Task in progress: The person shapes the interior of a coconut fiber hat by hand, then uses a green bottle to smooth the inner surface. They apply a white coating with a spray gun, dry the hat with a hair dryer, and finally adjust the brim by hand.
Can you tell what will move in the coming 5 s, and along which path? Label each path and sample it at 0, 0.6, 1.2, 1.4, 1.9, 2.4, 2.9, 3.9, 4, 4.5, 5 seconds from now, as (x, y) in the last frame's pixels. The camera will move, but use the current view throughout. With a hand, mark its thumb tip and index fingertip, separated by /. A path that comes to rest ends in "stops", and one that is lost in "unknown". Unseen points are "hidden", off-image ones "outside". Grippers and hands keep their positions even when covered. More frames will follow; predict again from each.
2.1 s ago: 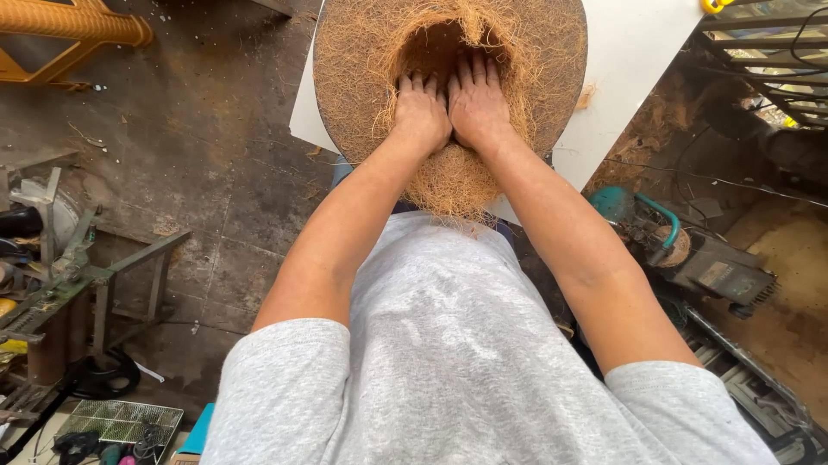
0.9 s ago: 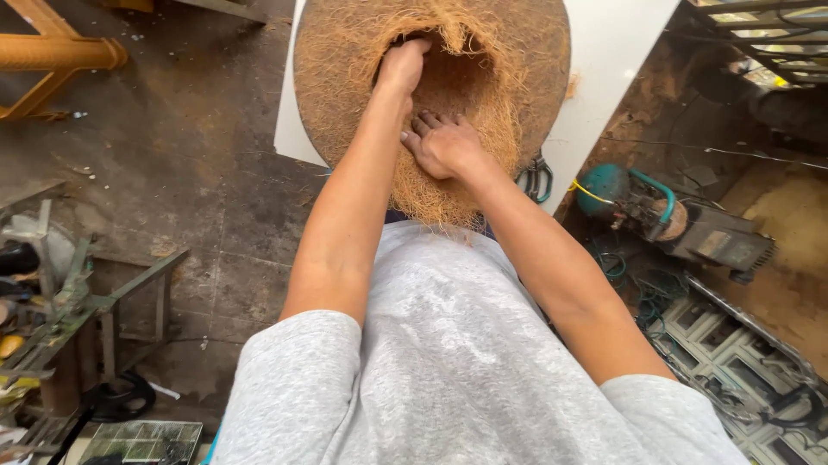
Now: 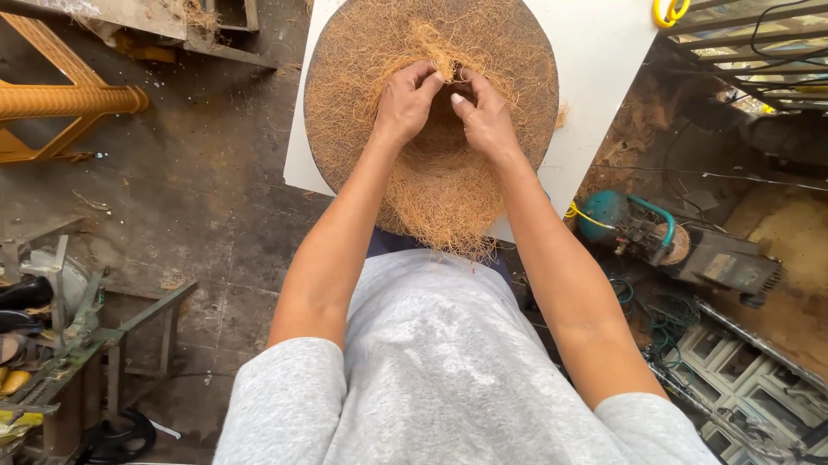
coconut fiber hat: (432, 110) (431, 108) (430, 116) (434, 113) (445, 111) (444, 109) (455, 88) (450, 102) (446, 105) (454, 103) (455, 105)
left hand: (439, 74)/(436, 90) (417, 98)/(398, 86) (426, 93)/(419, 80) (436, 129)/(440, 94) (361, 138)/(333, 136) (354, 167)/(301, 137) (373, 77)/(321, 45) (361, 76)/(348, 55) (358, 77)/(345, 42) (402, 40)/(361, 36) (468, 81)/(470, 87)
right hand: (455, 98)/(461, 70) (445, 92)/(440, 76) (435, 84)/(429, 74) (427, 89)/(410, 100) (363, 120)/(382, 129) (421, 185)/(436, 152) (448, 114)/(427, 123) (427, 114)/(425, 117) (433, 115)/(439, 132) (412, 122)/(417, 133) (450, 115)/(440, 115)

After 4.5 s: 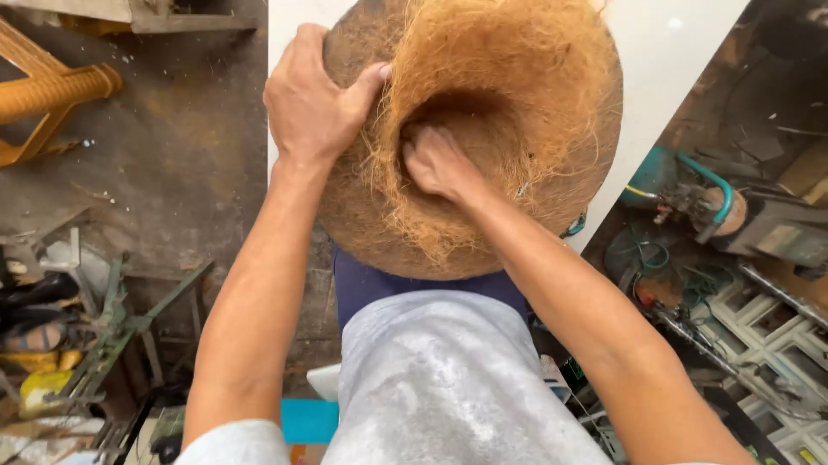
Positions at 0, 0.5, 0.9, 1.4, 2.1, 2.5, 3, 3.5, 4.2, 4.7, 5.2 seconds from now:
coconut fiber hat: (466, 132) (465, 135) (461, 135) (459, 141) (458, 129) (463, 132) (468, 134) (463, 129) (494, 127) (465, 104) (465, 104)
left hand: (389, 62)/(331, 58) (482, 136)/(487, 132) (441, 115)/(464, 121) (434, 126)/(454, 126) (451, 129)/(453, 114) (443, 151)/(463, 113) (465, 114)/(481, 120) (452, 121)/(461, 131) (513, 146)/(510, 141) (522, 141)/(525, 127) (592, 333)/(601, 334)
right hand: (412, 145)/(419, 163) (462, 134)/(449, 129) (471, 123)/(459, 131) (451, 121)/(442, 103) (428, 209)/(447, 182) (449, 223)/(488, 177) (492, 144)/(487, 122) (482, 136)/(465, 118) (604, 238)/(603, 221) (589, 332)/(605, 332) (524, 353)/(527, 362)

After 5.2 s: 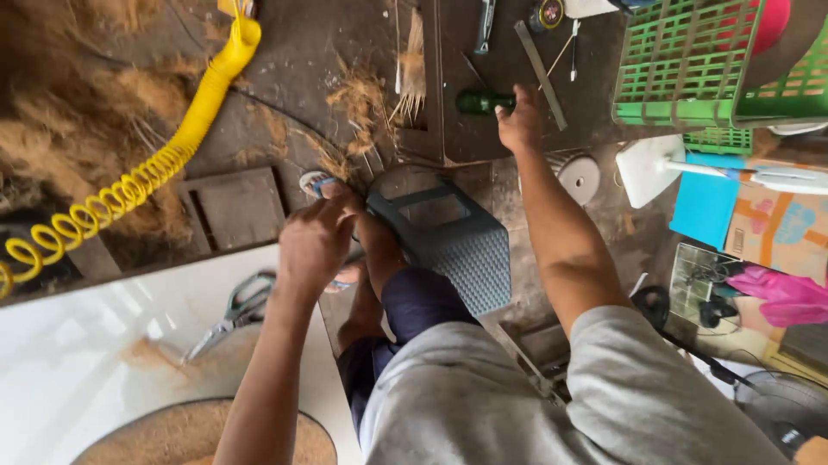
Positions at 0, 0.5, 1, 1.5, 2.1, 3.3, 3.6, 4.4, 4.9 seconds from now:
coconut fiber hat: (207, 439) (207, 439) (207, 439) (196, 449) (195, 450) (208, 425) (194, 424) (200, 437) (187, 436)
green glass bottle: (485, 102) (434, 133) outside outside outside outside outside outside outside
left hand: (355, 220)/(353, 204) (319, 298)/(308, 269) outside outside outside outside outside outside outside
right hand: (497, 106)/(516, 86) (455, 135)/(464, 115) outside outside outside unknown

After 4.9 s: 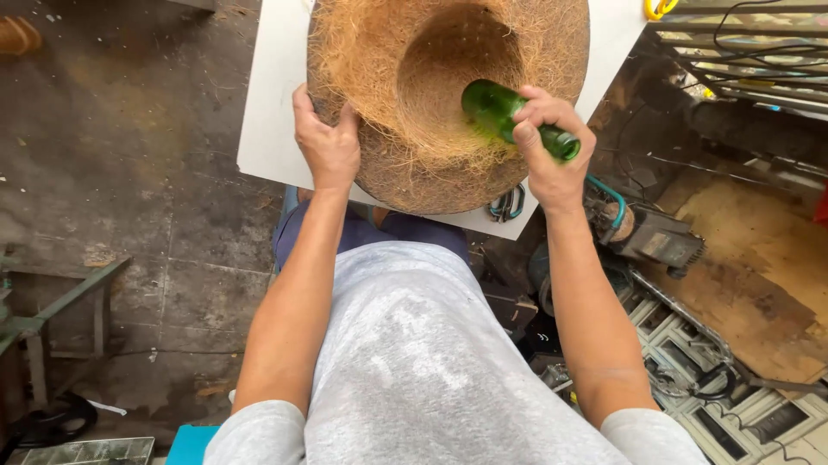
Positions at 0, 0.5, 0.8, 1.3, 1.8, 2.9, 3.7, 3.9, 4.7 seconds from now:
coconut fiber hat: (448, 78) (446, 77) (453, 82) (454, 87) (449, 83) (452, 103) (446, 104) (444, 103) (449, 114)
green glass bottle: (515, 118) (445, 127) (521, 94) (445, 112) (475, 92) (450, 116) (455, 120) (476, 116) (476, 121)
left hand: (349, 95)/(309, 80) (342, 99)/(316, 72) (349, 103)/(324, 75) (354, 96)/(329, 68) (355, 116)/(335, 103) (346, 150)/(348, 135) (354, 110)/(319, 82) (349, 140)/(333, 121) (350, 85)/(313, 53)
right hand: (516, 125)/(514, 128) (435, 140)/(437, 150) (535, 75)/(534, 94) (453, 106)/(450, 123) (486, 57)/(486, 82) (439, 89)/(437, 103) (460, 117)/(450, 130) (476, 104)/(466, 120) (468, 102)/(461, 119)

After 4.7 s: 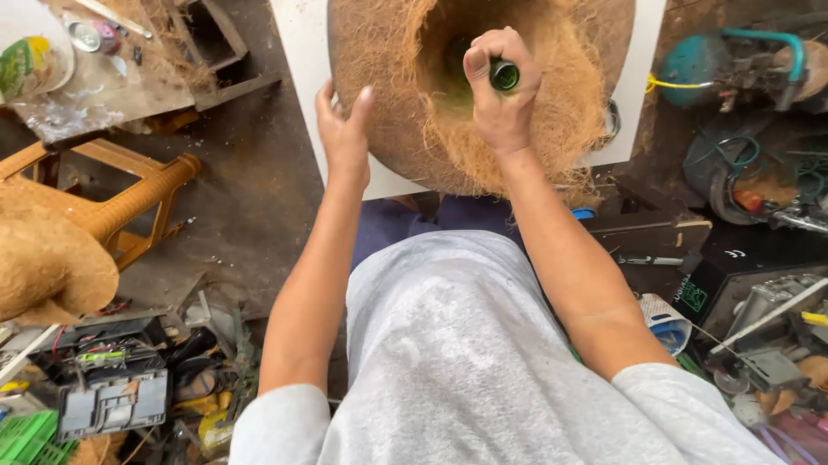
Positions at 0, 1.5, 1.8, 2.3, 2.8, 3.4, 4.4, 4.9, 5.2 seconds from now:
coconut fiber hat: (481, 67) (491, 67) (481, 71) (476, 51) (493, 47) (503, 50) (501, 53) (499, 48) (500, 44)
green glass bottle: (485, 70) (508, 83) (484, 93) (523, 48) (520, 52) (531, 50) (517, 95) (504, 85) (493, 1)
left hand: (368, 97)/(336, 83) (388, 102)/(364, 92) (383, 66)/(358, 53) (364, 82)/(334, 81) (394, 97)/(362, 88) (395, 97)/(352, 98) (404, 68)/(379, 61) (407, 92)/(359, 97) (403, 76)/(376, 71)
right hand: (465, 57)/(472, 75) (515, 67)/(510, 82) (462, 75)/(467, 90) (521, 38)/(509, 46) (527, 40)/(515, 57) (525, 51)/(517, 67) (492, 94)/(495, 114) (506, 72)/(503, 94) outside

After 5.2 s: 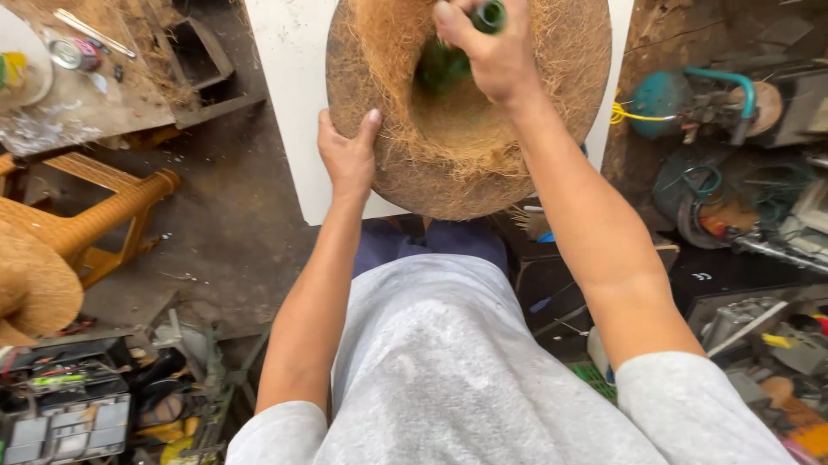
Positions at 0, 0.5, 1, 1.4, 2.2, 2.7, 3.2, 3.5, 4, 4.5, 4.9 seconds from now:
coconut fiber hat: (468, 80) (474, 83) (472, 75) (466, 74) (468, 76) (463, 77) (465, 61) stops
green glass bottle: (453, 49) (493, 138) (472, 46) (470, 83) (541, 86) outside outside outside (698, 268) (591, 312) (579, 302)
small tuft of coconut fiber: hidden hidden hidden hidden hidden hidden (502, 169) (508, 173) (601, 221) (663, 299) (638, 298)
left hand: (373, 110)/(349, 103) (375, 103)/(349, 102) (375, 103)/(338, 98) (371, 104)/(349, 98) (373, 96)/(347, 97) (366, 98)/(308, 71) (481, 161)/(486, 161) (489, 181)/(491, 188) (583, 230)/(585, 238) (661, 282)/(661, 277) (636, 289)/(633, 282)
right hand: (442, 7)/(451, 26) (508, 122)/(513, 141) outside/(480, 22) (460, 73)/(466, 90) (585, 46)/(576, 62) outside outside outside (729, 273)/(735, 284) (608, 316)/(604, 322) (586, 309)/(584, 316)

